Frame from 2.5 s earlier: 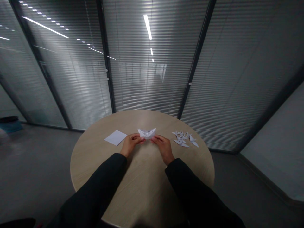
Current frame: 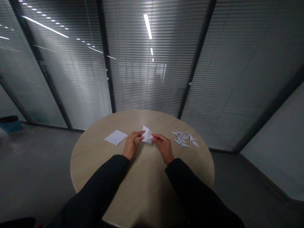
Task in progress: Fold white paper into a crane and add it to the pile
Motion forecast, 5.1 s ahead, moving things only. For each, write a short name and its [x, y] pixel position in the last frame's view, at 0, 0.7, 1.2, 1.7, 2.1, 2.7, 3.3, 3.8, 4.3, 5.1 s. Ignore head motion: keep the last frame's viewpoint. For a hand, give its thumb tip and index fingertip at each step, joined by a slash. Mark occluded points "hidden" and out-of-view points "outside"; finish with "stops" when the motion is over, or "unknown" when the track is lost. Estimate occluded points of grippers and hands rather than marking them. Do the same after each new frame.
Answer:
left hand: [143, 137]/[145, 132] [143, 136]/[143, 134] [144, 136]/[143, 135] [144, 137]/[144, 135] [146, 137]/[144, 137] [146, 136]/[143, 131] [147, 141]/[145, 132] [148, 139]/[146, 138] [147, 138]/[148, 136] [147, 139]/[149, 138]
right hand: [151, 138]/[151, 135] [152, 138]/[152, 135] [152, 138]/[152, 135] [152, 138]/[152, 136] [150, 138]/[151, 137] [152, 137]/[152, 137] [149, 139]/[148, 139] stops

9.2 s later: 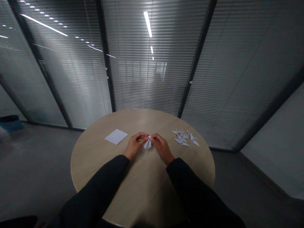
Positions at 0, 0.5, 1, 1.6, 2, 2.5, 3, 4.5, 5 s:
partly folded white paper: [148, 143] [147, 144] [150, 139] [148, 137] [148, 140] [148, 140] [148, 142] [147, 140] [146, 137]

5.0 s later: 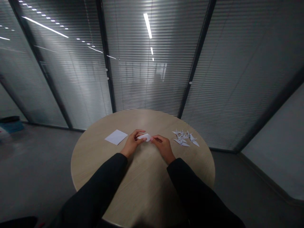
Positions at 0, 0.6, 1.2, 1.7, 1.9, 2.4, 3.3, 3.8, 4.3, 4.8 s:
partly folded white paper: [146, 137] [147, 139] [148, 140] [149, 143] [149, 143] [148, 142] [147, 141] [149, 142] stops
left hand: [147, 139]/[145, 133] [146, 138]/[146, 135] [146, 136]/[146, 135] [147, 137]/[146, 136] [147, 138]/[146, 137] [146, 136]/[145, 138] [146, 136]/[145, 137] [148, 139]/[148, 138] stops

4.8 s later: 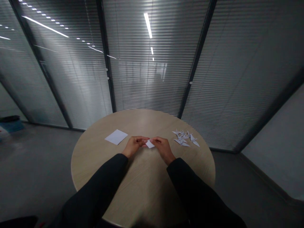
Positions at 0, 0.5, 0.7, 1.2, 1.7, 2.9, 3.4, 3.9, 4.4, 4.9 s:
partly folded white paper: [150, 144] [149, 141] [150, 141] [149, 138] [146, 140] [145, 145] [145, 144] [145, 140] [142, 139] [144, 142]
left hand: [149, 141]/[149, 139] [147, 139]/[148, 137] [147, 139]/[148, 137] [145, 137]/[147, 134] [150, 140]/[150, 140] [147, 138]/[145, 140] [145, 137]/[144, 138] [149, 138]/[150, 141] [146, 137]/[148, 140] [144, 138]/[147, 140]
right hand: [150, 140]/[150, 141] [149, 140]/[148, 140] [147, 143]/[147, 142] [149, 141]/[149, 140] [148, 142]/[146, 142] [147, 143]/[146, 147] [145, 144]/[145, 151] [144, 145]/[144, 149] [143, 146]/[145, 150] [143, 150]/[142, 144]

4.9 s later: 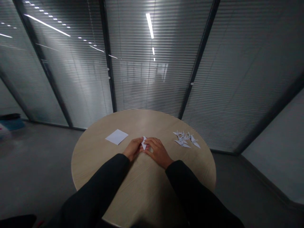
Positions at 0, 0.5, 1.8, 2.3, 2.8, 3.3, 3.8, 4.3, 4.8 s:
partly folded white paper: [144, 142] [145, 143] [146, 144] [149, 144] [151, 145] [149, 146] [148, 146] [149, 147] [151, 148]
left hand: [144, 138]/[147, 141] [145, 137]/[148, 141] [152, 145]/[152, 145] [155, 147]/[154, 148] [156, 148]/[156, 149] [155, 145]/[154, 149] [154, 146]/[153, 149] [156, 148]/[155, 150] [148, 136]/[157, 143]
right hand: [144, 151]/[143, 145] [145, 150]/[144, 145] [152, 141]/[150, 144] [156, 137]/[154, 141] [157, 137]/[155, 141] [154, 138]/[153, 143] [149, 142]/[149, 145] [153, 138]/[153, 146] [153, 137]/[151, 141]

